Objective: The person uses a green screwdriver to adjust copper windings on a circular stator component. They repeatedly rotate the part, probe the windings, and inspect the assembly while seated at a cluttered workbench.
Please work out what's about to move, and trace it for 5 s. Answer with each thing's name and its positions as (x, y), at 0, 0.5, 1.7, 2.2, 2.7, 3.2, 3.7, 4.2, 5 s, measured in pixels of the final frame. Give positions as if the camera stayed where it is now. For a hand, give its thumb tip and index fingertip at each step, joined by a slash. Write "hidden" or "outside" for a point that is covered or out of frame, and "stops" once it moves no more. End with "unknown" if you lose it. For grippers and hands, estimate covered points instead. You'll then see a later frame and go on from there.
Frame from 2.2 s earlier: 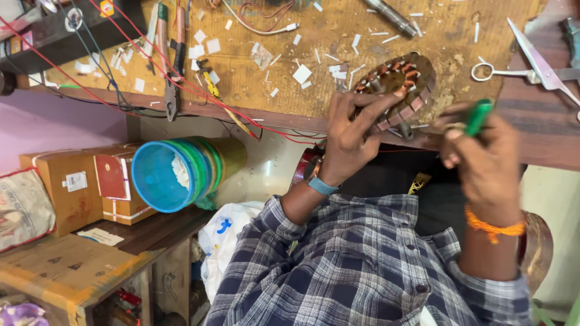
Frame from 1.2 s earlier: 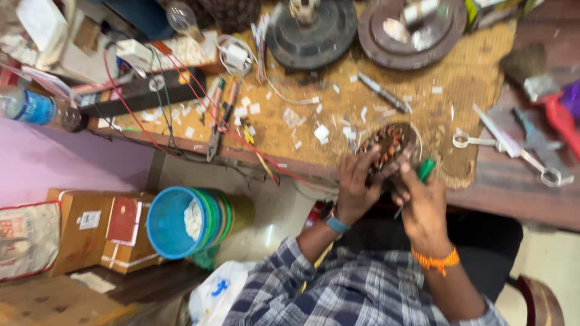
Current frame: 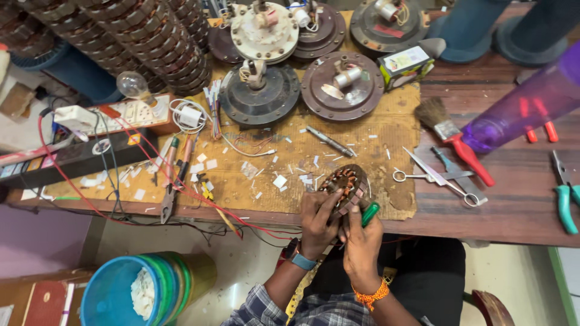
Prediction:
circular stator with copper windings: (344, 190) (346, 189) (338, 187) (343, 183) (349, 184) (348, 185) (348, 186) (345, 184) (325, 185)
green screwdriver: (367, 217) (370, 213) (368, 210) (366, 204) (371, 213) (372, 211) (370, 212) (401, 214) (389, 201)
steel motor shaft: hidden hidden (326, 182) (330, 179) (330, 185) (334, 182) (331, 186) (356, 205) (322, 209)
thin white wire sleeve: (365, 180) (368, 179) (365, 178) (369, 173) (371, 174) (372, 175) (371, 174) (368, 182) (345, 165)
left hand: (334, 212)/(335, 188) (339, 209)/(340, 192) (325, 205)/(327, 187) (332, 203)/(333, 185) (341, 207)/(342, 185) (332, 207)/(339, 185) (347, 208)/(340, 188) (329, 204)/(336, 184) (311, 207)/(317, 183)
right hand: (353, 205)/(348, 199) (355, 207)/(351, 204) (351, 204)/(346, 202) (351, 196)/(344, 200) (356, 203)/(351, 200) (355, 202)/(355, 201) (355, 202)/(349, 199) (387, 201)/(382, 204) (368, 195)/(370, 194)

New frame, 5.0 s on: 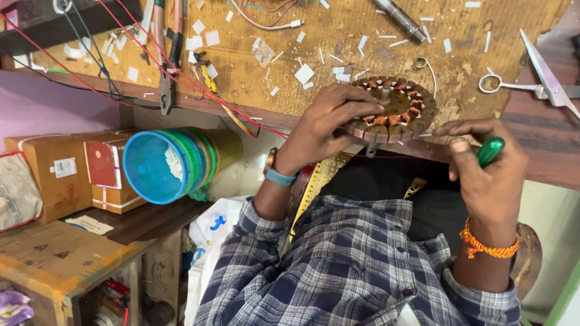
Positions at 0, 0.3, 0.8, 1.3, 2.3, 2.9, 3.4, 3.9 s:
circular stator with copper windings: (388, 109) (392, 105) (390, 98) (398, 83) (393, 109) (392, 112) (390, 117) (395, 95)
green screwdriver: (488, 152) (466, 134) (448, 110) (450, 105) (440, 137) (430, 132) (469, 132) (500, 153)
steel motor shaft: (373, 145) (388, 91) (379, 134) (381, 131) (377, 159) (383, 166) (384, 156) (387, 138)
thin white wire sleeve: (433, 78) (436, 71) (465, 82) (500, 95) hidden hidden hidden hidden
left hand: (358, 135)/(375, 105) (382, 154)/(376, 99) (367, 112)/(373, 82) (381, 98)/(380, 59) (381, 119)/(386, 90) (372, 126)/(380, 87) (379, 123)/(386, 93) (371, 103)/(373, 75)
right hand: (455, 136)/(458, 131) (448, 132)/(461, 112) (419, 101)/(427, 85) (401, 109)/(435, 71) (408, 124)/(418, 97) (406, 121)/(411, 96) (430, 125)/(435, 96) (484, 154)/(476, 139)

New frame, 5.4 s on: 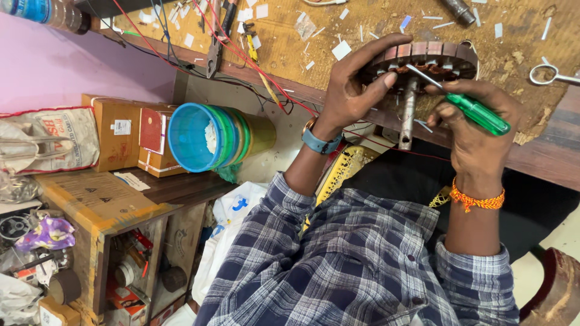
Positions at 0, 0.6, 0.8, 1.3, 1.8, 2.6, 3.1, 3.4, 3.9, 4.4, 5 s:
circular stator with copper windings: (421, 62) (421, 65) (422, 69) (421, 70) (424, 73) (439, 86) (464, 50) (447, 70) (443, 68) (434, 74) (439, 101)
green screwdriver: (467, 107) (451, 118) (449, 123) (453, 139) (527, 130) (495, 116) (529, 93) (513, 97) (579, 104) (553, 80) (513, 42)
steel motor shaft: (410, 110) (410, 115) (410, 117) (408, 117) (410, 117) (414, 117) (465, 39) (446, 44) (439, 44) (434, 49) (464, 80)
thin white wire sleeve: hidden hidden hidden hidden (540, 48) (468, 50) hidden hidden hidden hidden hidden
left hand: (393, 77)/(398, 43) (399, 79)/(405, 40) (393, 80)/(405, 42) (388, 79)/(402, 45) (387, 81)/(406, 53) (404, 96)/(423, 68) (433, 87)/(465, 70) (418, 99)/(444, 82) (418, 123)/(440, 84) (421, 127)/(396, 45) (436, 158)/(454, 45)
right hand: (442, 103)/(448, 90) (426, 110)/(433, 97) (427, 112)/(434, 100) (434, 126)/(434, 121) (500, 134)/(523, 89) (477, 82)/(495, 66) (540, 52)/(528, 43) (520, 63)/(508, 61) outside (486, 42)/(493, 21) (467, 71)/(478, 64)

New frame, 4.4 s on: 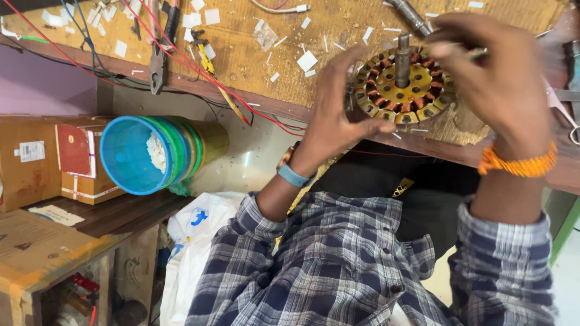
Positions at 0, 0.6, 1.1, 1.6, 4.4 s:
circular stator with copper windings: (403, 85) (407, 109) (399, 107) (404, 110) (404, 50)
green screwdriver: (495, 93) (464, 66) stops
steel motor shaft: (402, 62) (429, 90) hidden hidden hidden
thin white wire sleeve: hidden hidden (432, 66) (439, 67) (425, 94)
left hand: (393, 134)/(366, 56) (405, 161)/(421, 59) (396, 149)/(406, 79) (378, 154)/(382, 137) (367, 43)/(363, 31)
right hand: (447, 56)/(451, 36) (432, 82)/(439, 75) (492, 101)/(505, 90) (424, 146)/(432, 129) (456, 19)/(459, 25)

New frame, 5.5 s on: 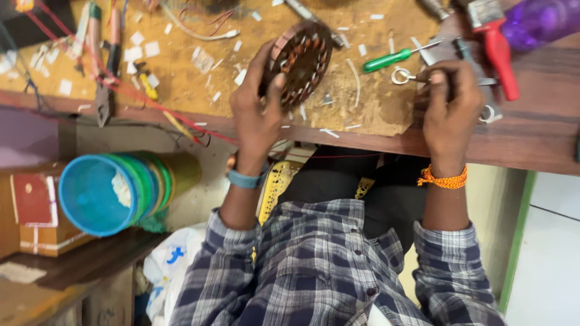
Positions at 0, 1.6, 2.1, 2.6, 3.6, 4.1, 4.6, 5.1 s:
circular stator with copper windings: (299, 65) (350, 89) (325, 93) (326, 92) (330, 93) (326, 99) (333, 95) (328, 94)
thin white wire sleeve: (356, 81) hidden hidden (453, 104) (460, 108) (463, 110) (373, 63) (340, 52)
left hand: (283, 76)/(268, 44) (316, 82)/(311, 77) (304, 100)/(299, 75) (297, 102)/(299, 84) (306, 92)/(301, 87) (293, 81)/(293, 73) (310, 99)/(306, 91) (306, 88)/(303, 83)
right hand: (434, 68)/(432, 75) (449, 116)/(445, 111) (470, 114)/(461, 119) (467, 107)/(459, 105) unknown

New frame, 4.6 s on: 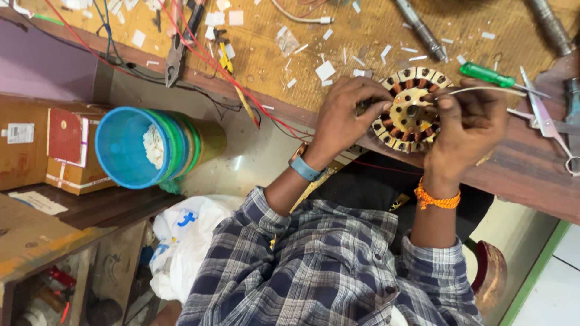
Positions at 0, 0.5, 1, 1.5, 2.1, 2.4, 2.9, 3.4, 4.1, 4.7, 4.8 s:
circular stator with copper windings: (413, 109) (410, 107) (412, 106) (413, 108) (422, 106) (417, 107) (425, 114) (427, 108) (432, 97) stops
thin white wire sleeve: (480, 89) (452, 73) (415, 80) (413, 81) (419, 78) (418, 72) (414, 94) hidden hidden hidden hidden
left hand: (388, 107)/(386, 97) (390, 96)/(387, 89) (391, 96)/(390, 88) (390, 97)/(389, 89) (394, 102)/(393, 86) (389, 100)/(388, 89) (342, 100)/(340, 94) (369, 119)/(367, 109) (372, 110)/(371, 103) (367, 125)/(367, 115) (366, 128)/(366, 119)
right hand: (446, 90)/(468, 82) (427, 73)/(431, 74) (414, 84)/(410, 84) (412, 84)/(409, 84) (413, 88)/(413, 82) (405, 91)/(406, 86) (406, 110)/(405, 100) (432, 107)/(448, 77) (397, 141)/(412, 58) (385, 143)/(404, 63) (387, 139)/(406, 55)

